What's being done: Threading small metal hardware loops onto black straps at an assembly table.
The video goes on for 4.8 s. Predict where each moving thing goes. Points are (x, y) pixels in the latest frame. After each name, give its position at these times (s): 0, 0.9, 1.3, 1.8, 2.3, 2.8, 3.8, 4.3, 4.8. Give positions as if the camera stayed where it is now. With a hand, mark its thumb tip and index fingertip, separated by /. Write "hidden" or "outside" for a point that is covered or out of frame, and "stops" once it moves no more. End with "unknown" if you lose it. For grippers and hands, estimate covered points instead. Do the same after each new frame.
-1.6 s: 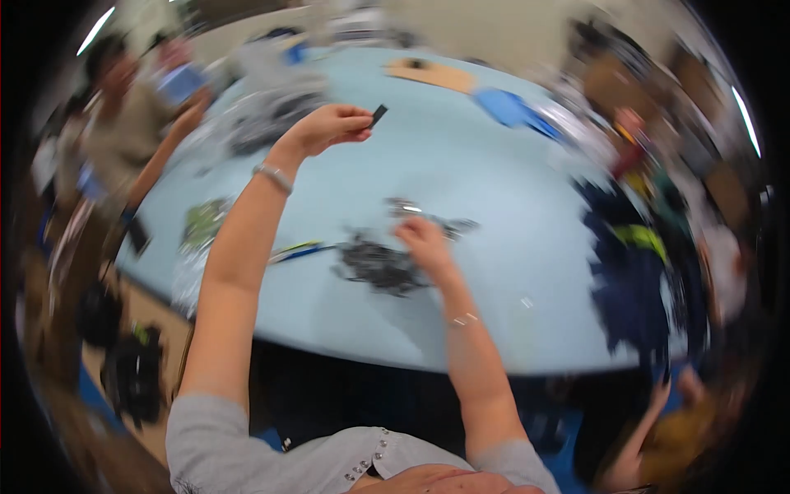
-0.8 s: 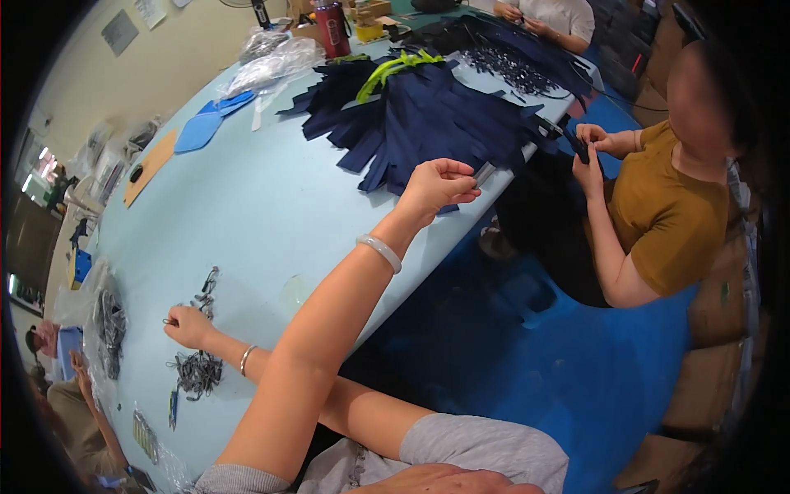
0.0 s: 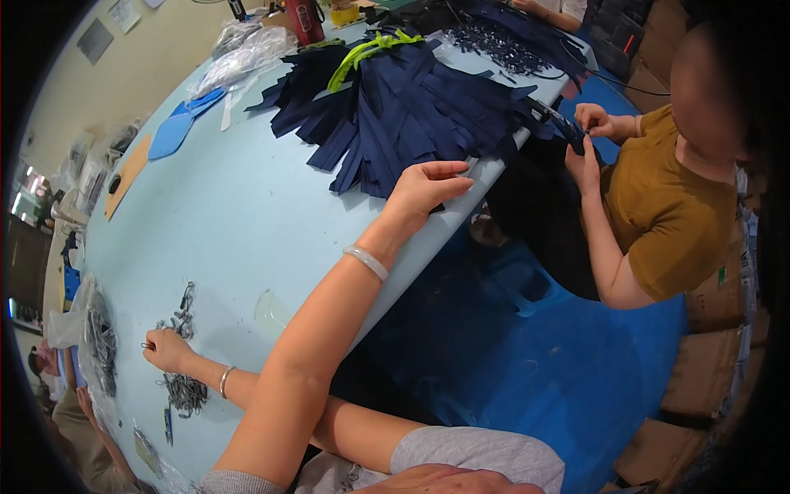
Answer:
small black rectangular strip: (470, 167) (222, 238) (123, 284) (126, 361) (134, 373) (141, 384) stops
dark zipper pull cord: (147, 346) hidden hidden hidden hidden (154, 354) (153, 354) (160, 357) (166, 355)
left hand: (465, 177)/(467, 168) (408, 142)/(416, 150) (115, 301)/(122, 295) (125, 374)/(127, 371) (128, 389)/(122, 380) (156, 362)/(152, 354) (152, 361)/(148, 353) (160, 362)/(154, 353) (167, 361)/(160, 352)
right hand: (348, 259)/(361, 235) (183, 278)/(188, 275) (172, 295)/(179, 296) (178, 289)/(187, 289) (162, 325)/(168, 327) (150, 354)/(157, 355) (154, 352)/(160, 353) (159, 358)/(164, 355) (165, 355)/(168, 352)

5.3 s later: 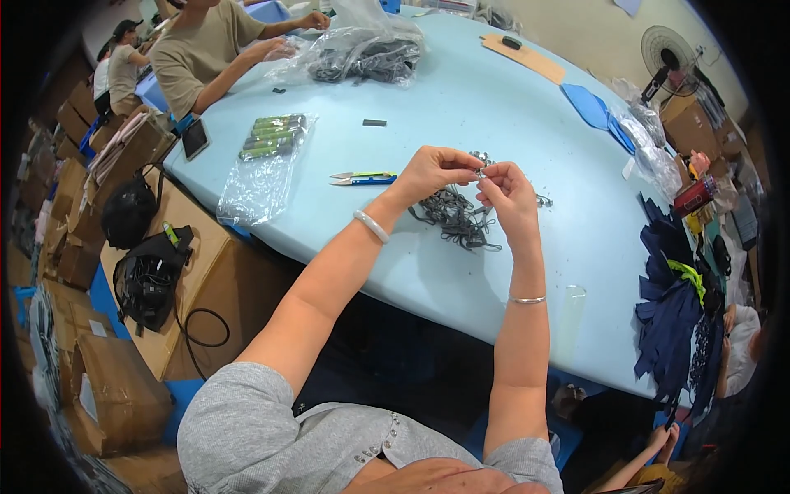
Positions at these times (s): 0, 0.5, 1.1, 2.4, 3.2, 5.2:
dark zipper pull cord: (484, 178) (480, 180) (479, 178) (489, 176) (496, 169) (503, 164)
left hand: (473, 176)/(479, 166) (470, 163)/(475, 160) (473, 166)/(477, 167) (482, 184)/(487, 178) (478, 182)/(481, 172) (464, 196)/(465, 190)
right hand: (485, 177)/(485, 174) (487, 180)/(482, 173) (483, 176)/(483, 178) (494, 170)/(491, 175) (500, 168)/(501, 168) (515, 160)/(516, 159)

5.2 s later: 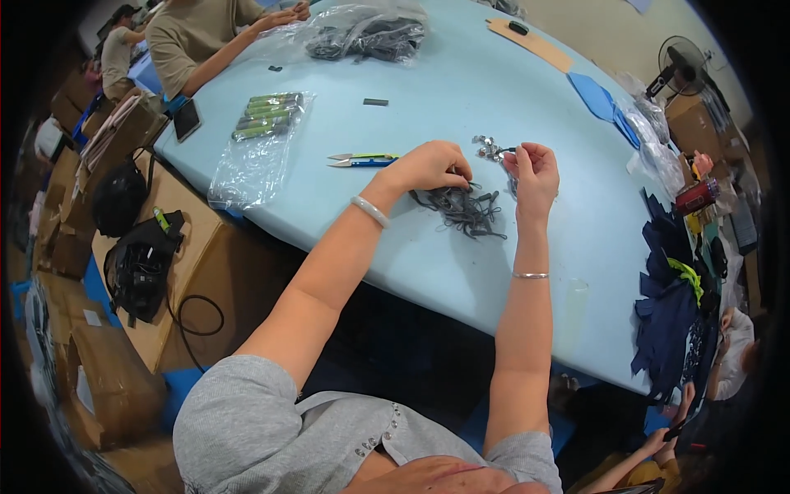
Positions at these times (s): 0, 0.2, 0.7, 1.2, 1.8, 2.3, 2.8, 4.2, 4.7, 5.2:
dark zipper pull cord: (473, 185) (476, 182) (475, 144) (472, 159) (489, 150) (485, 151) (508, 157) (488, 159) stops
left hand: (468, 181)/(469, 175) (468, 181)/(469, 175) (472, 148)/(470, 143) (480, 147)/(481, 146) (483, 157)/(483, 151) (485, 158)/(478, 156) (482, 157)/(483, 148) (480, 148)/(487, 152) stops
right hand: (523, 147)/(523, 146) (534, 147)/(535, 147) (521, 159)/(519, 149) (488, 146)/(483, 141) (498, 144)/(489, 141) (491, 146)/(486, 143) (518, 143)/(511, 139) (489, 159)/(486, 162) (489, 157)/(489, 155) (491, 160)/(494, 156)

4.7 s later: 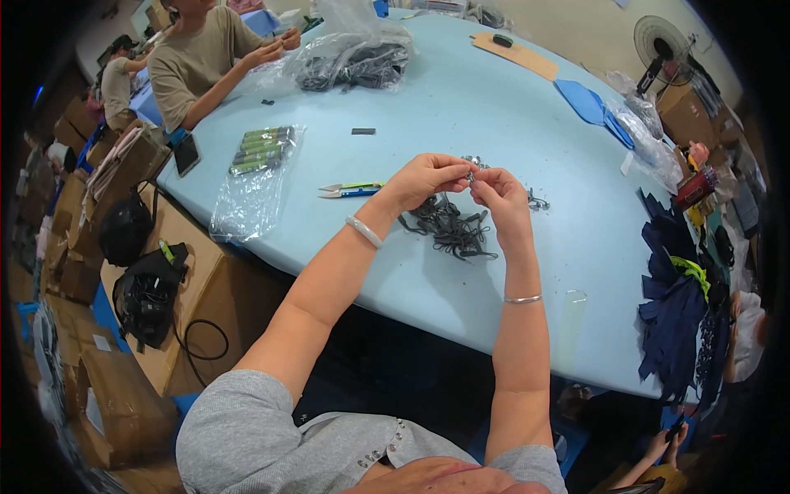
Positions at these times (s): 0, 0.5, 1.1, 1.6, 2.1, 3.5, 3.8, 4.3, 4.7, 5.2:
dark zipper pull cord: (473, 180) (478, 184) (480, 181) (481, 175) (485, 181) (490, 181) (485, 181) (496, 177) (503, 173) hidden
small metal zipper slider: (470, 175) (477, 178) (478, 175) (477, 171) (480, 179) (486, 178) (483, 178) (488, 177) (492, 175) hidden
left hand: (467, 166)/(475, 170) (472, 168)/(477, 169) (472, 170)/(473, 169) (473, 170)/(473, 172) (475, 175)/(477, 177) (479, 181)/(484, 174) (477, 179)/(481, 173) (480, 181)/(484, 171) (487, 180)/(494, 174) (478, 217)/(476, 206)
right hand: (477, 180)/(478, 178) (480, 183)/(483, 178) (481, 186)/(485, 175) (489, 177)/(490, 176) (486, 187)/(489, 179) (496, 174)/(488, 176) (490, 177)/(487, 182) (504, 167)/(500, 178) (516, 164)/(517, 176) (533, 185)/(538, 189)

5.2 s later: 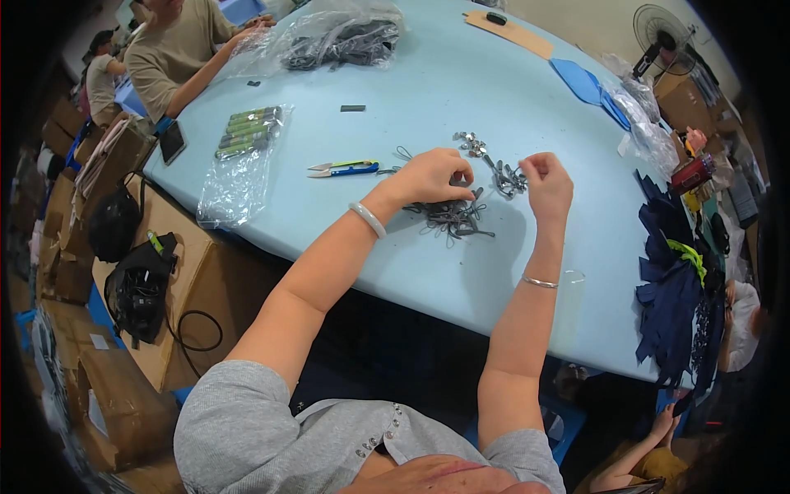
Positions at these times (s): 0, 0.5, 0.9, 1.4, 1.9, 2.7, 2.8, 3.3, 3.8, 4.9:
dark zipper pull cord: (476, 194) (468, 159) (482, 158) (481, 158) (500, 159) (479, 158) (479, 160) (477, 168) (474, 162) (473, 159)
left hand: (470, 192)/(467, 180) (472, 158)/(467, 159) (469, 153)/(471, 153) (477, 154)/(477, 157) (474, 153)/(472, 144) (464, 142)/(471, 148) (466, 144)/(473, 150) (467, 152)/(472, 158) (463, 142)/(471, 147) (469, 148)/(474, 146)
right hand: (526, 158)/(531, 163) (477, 159)/(475, 159) (499, 154)/(497, 156) (486, 160)/(485, 161) (505, 156)/(503, 158) (481, 158)/(480, 165) (481, 161)/(481, 167) (477, 164)/(477, 169) (476, 159)/(478, 155) (473, 162)/(479, 151)

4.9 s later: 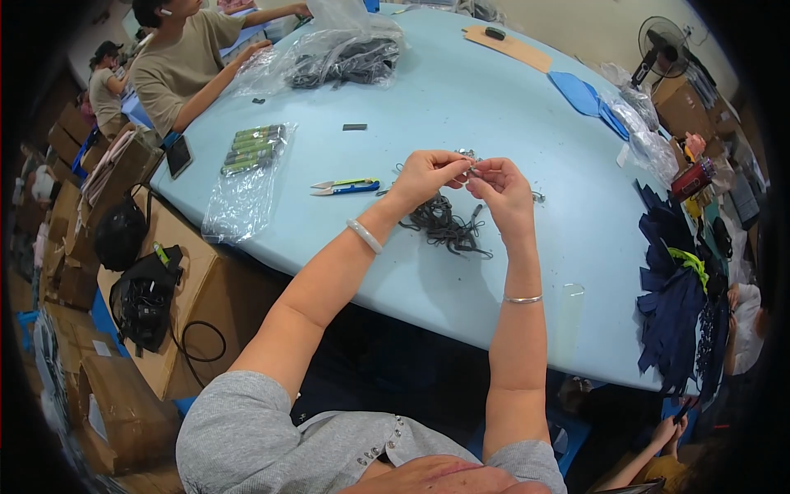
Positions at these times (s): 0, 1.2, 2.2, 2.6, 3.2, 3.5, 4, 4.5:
dark zipper pull cord: (473, 175) (484, 173) (492, 165) (496, 162) hidden hidden hidden hidden
small metal zipper slider: (469, 172) (479, 169) (480, 171) (485, 167) hidden hidden hidden hidden
dark zipper pull cord: hidden hidden hidden hidden (475, 216) (471, 183) (476, 177) (484, 194)
left hand: (468, 165)/(473, 163) (469, 169)/(478, 164) (474, 178)/(478, 166) (480, 173)/(486, 170) (471, 213)/(477, 214) (478, 184)/(477, 183) (466, 155)/(467, 157) (476, 161)/(475, 164)
right hand: (473, 178)/(478, 168) (480, 172)/(479, 165) (505, 157)/(500, 162) (510, 155)/(506, 158) (537, 176)/(536, 173) (504, 170)/(503, 163) (481, 183)/(481, 183) (485, 174)/(482, 176)

